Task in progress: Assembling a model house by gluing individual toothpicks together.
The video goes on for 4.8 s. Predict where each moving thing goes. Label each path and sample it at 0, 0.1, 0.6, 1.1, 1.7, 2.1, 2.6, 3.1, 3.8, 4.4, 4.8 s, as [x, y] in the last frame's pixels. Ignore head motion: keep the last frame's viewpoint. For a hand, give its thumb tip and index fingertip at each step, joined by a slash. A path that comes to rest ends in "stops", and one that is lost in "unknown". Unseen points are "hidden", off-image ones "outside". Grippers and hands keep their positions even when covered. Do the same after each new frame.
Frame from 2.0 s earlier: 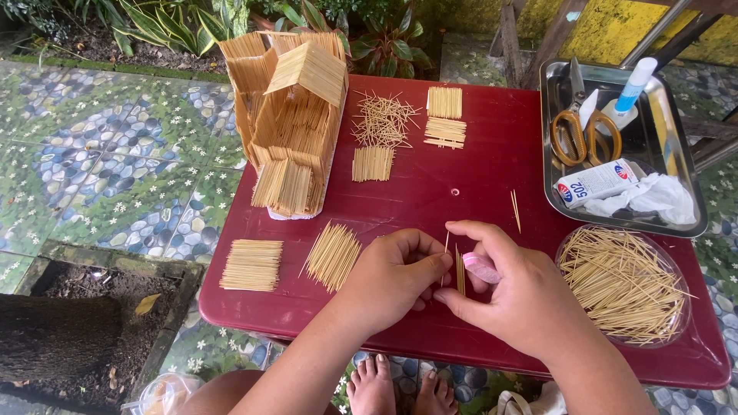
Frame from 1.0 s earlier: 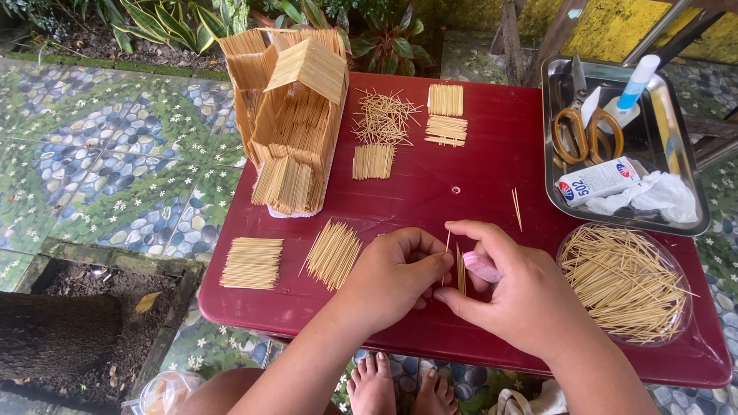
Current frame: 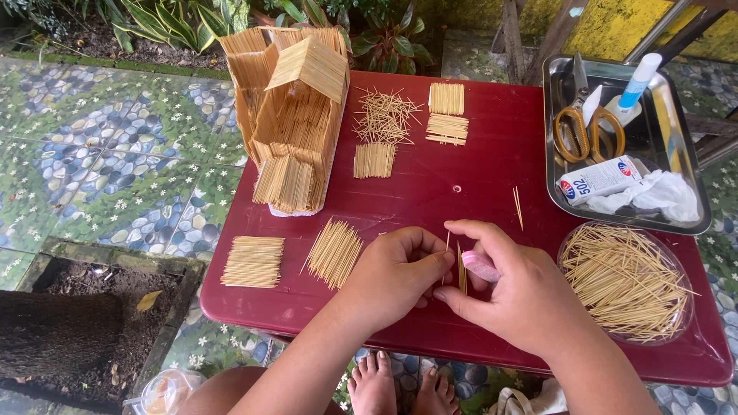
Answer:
left hand: [447, 256]/[448, 268] [447, 255]/[448, 268] [447, 255]/[448, 268] [448, 253]/[448, 264] [461, 266]/[447, 278] [460, 266]/[450, 277] [461, 267]/[448, 276] [457, 267]/[449, 274] [457, 265]/[447, 276] [456, 267]/[446, 276] [448, 264]/[448, 273]

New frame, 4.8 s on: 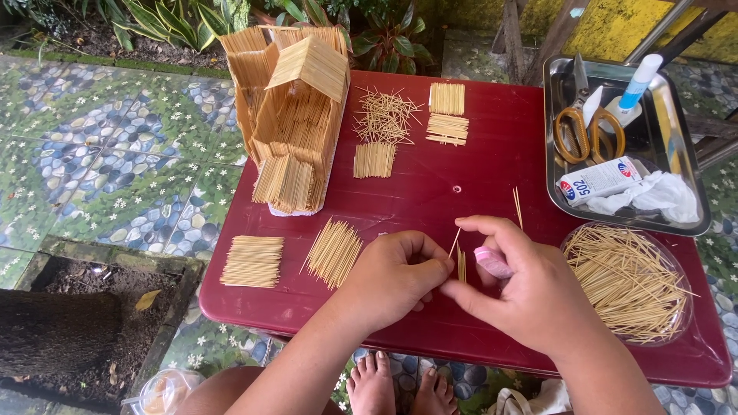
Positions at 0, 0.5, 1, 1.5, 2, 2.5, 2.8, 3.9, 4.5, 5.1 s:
pink nail file block: [492, 262] [594, 221] [549, 228] [543, 229] [534, 232] [531, 235] [527, 236] [527, 236] [529, 233] [483, 235]
single wooden toothpick: [451, 252] [545, 203] [524, 208] stops
single wooden toothpick: hidden hidden hidden hidden hidden hidden hidden hidden [409, 228] [431, 230]
left hand: [448, 264]/[447, 274] [445, 258]/[449, 264] [445, 256]/[449, 266] [421, 249]/[416, 256] [349, 258]/[333, 261] [333, 251]/[333, 262] [345, 256]/[336, 267] [345, 252]/[333, 264] [403, 239]/[398, 249] [428, 239]/[434, 245]
right hand: [449, 290]/[460, 229] [569, 214]/[566, 218] [533, 233]/[543, 242] [534, 233]/[529, 219] [522, 238]/[518, 226] [518, 239]/[513, 230] [512, 239]/[506, 227] [512, 239]/[506, 229] [510, 238]/[510, 225] [479, 244]/[468, 239]

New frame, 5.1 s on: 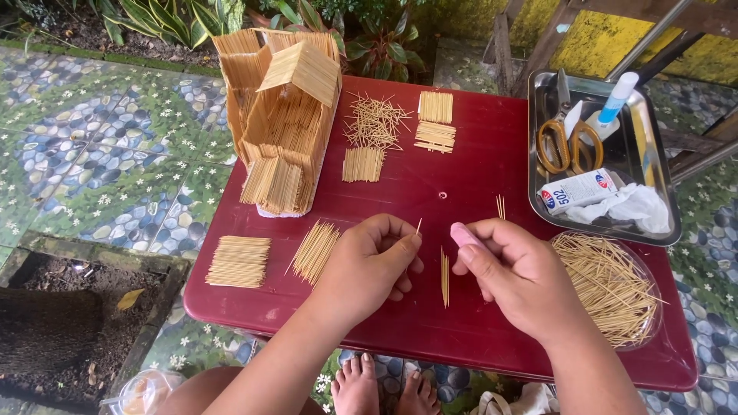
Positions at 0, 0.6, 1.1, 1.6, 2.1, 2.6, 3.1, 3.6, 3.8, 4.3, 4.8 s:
pink nail file block: [466, 239] [457, 257] [456, 258] [472, 234] [468, 236] [463, 247] [447, 261] [462, 244] [454, 252] [469, 235] [461, 247]
single wooden toothpick: [416, 233] [437, 247] [442, 247] [437, 253] [438, 253] [437, 253] [415, 234] [434, 260] stops
left hand: [413, 242]/[419, 248] [436, 261]/[434, 265] [435, 260]/[433, 266] [434, 262]/[434, 268] [434, 264]/[434, 269] [434, 260]/[434, 268] [422, 246]/[424, 253] [438, 267]/[433, 275] [438, 268]/[431, 281] [435, 264]/[435, 276] [434, 264]/[434, 274]
right hand: [462, 247]/[451, 243] [448, 264]/[437, 269] [446, 258]/[437, 268] [461, 240]/[466, 266] [457, 244]/[449, 252] [454, 254]/[461, 281] [445, 266]/[426, 274] [464, 249]/[443, 247] [450, 257]/[437, 267] [466, 242]/[471, 270] [463, 254]/[452, 269]

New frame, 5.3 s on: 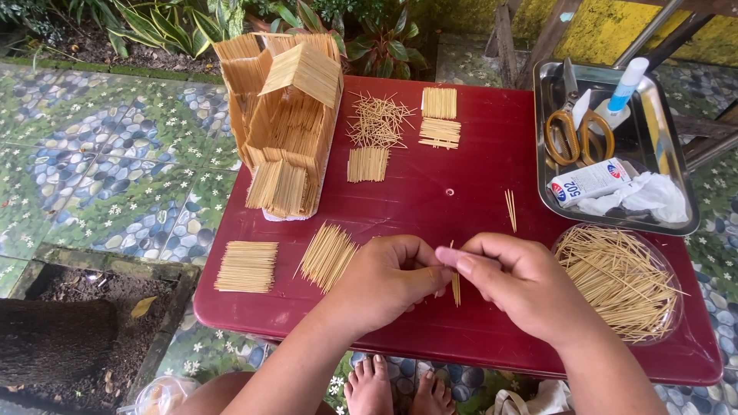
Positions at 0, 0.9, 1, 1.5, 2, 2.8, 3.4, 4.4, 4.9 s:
pink nail file block: [460, 258] [475, 265] [474, 265] [472, 265] [490, 258] [497, 250] stops
left hand: [450, 273]/[440, 280] [450, 270]/[445, 275] [452, 272]/[445, 275] [449, 269]/[442, 277] [438, 270]/[435, 277] [444, 292]/[442, 280] [411, 273]/[401, 274] [320, 264]/[327, 267] [333, 258]/[328, 266]
right hand: [454, 263]/[443, 276] [434, 310]/[443, 235] [434, 309]/[444, 237] [432, 308]/[445, 237] [447, 288]/[461, 226] [473, 258]/[471, 222] stops

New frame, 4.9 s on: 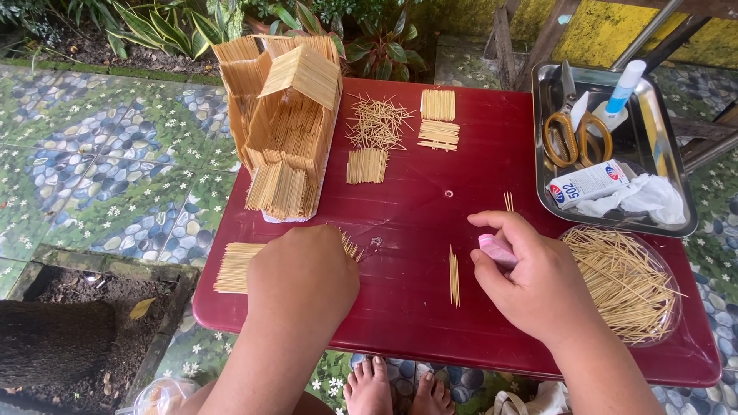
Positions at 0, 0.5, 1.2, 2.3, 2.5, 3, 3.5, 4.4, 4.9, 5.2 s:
pink nail file block: [497, 250] [483, 244] [481, 232] [476, 235] [481, 233] [462, 257] [476, 240] [487, 254] [476, 264] [478, 265]
single wooden toothpick: hidden [426, 243] [449, 256] [449, 259] [446, 262] [445, 270] [443, 269] [445, 267] stops
left hand: [334, 258]/[329, 267] [423, 254]/[423, 263] [445, 266]/[445, 276] [445, 266]/[443, 274] [443, 266]/[441, 273] [453, 273]/[442, 279] [451, 272]/[444, 278] [451, 266]/[447, 274] [453, 266]/[449, 272] [457, 269]/[449, 278]
right hand: [476, 257]/[472, 222] [480, 248]/[474, 262] [477, 240]/[475, 263] [464, 244]/[477, 275] [482, 238]/[461, 252] [459, 263]/[451, 277] [472, 249]/[460, 257] [455, 286]/[458, 232] [437, 311]/[447, 233] [439, 308]/[451, 235]

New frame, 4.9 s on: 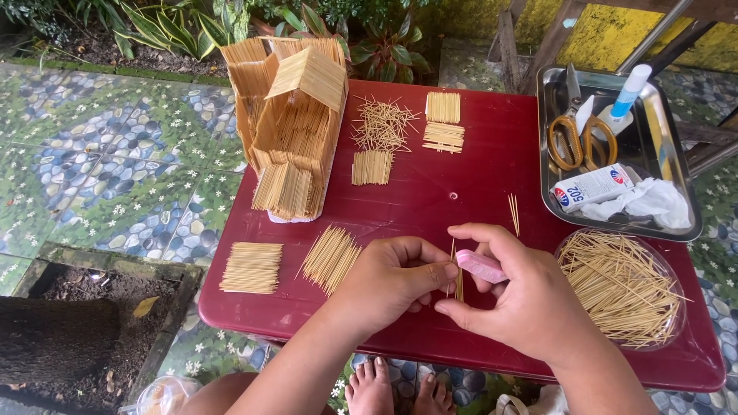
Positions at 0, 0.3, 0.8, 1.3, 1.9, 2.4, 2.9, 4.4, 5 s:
pink nail file block: [480, 266] [481, 267] [481, 267] [484, 267] [483, 270] [482, 271] [481, 271] [500, 255] [501, 255]
left hand: [457, 268]/[453, 274] [461, 270]/[452, 279] [461, 275]/[447, 285] [466, 282]/[445, 290] [462, 278]/[449, 284] [460, 277]/[449, 282] [459, 270]/[450, 272] [322, 264]/[331, 267] [354, 254]/[338, 272]
right hand: [441, 312]/[451, 235] [442, 310]/[455, 237] [443, 313]/[453, 238] [448, 306]/[457, 236] [446, 297]/[461, 234] [446, 298]/[461, 233] [443, 297]/[461, 232] [482, 258]/[480, 221] [482, 260]/[478, 223]

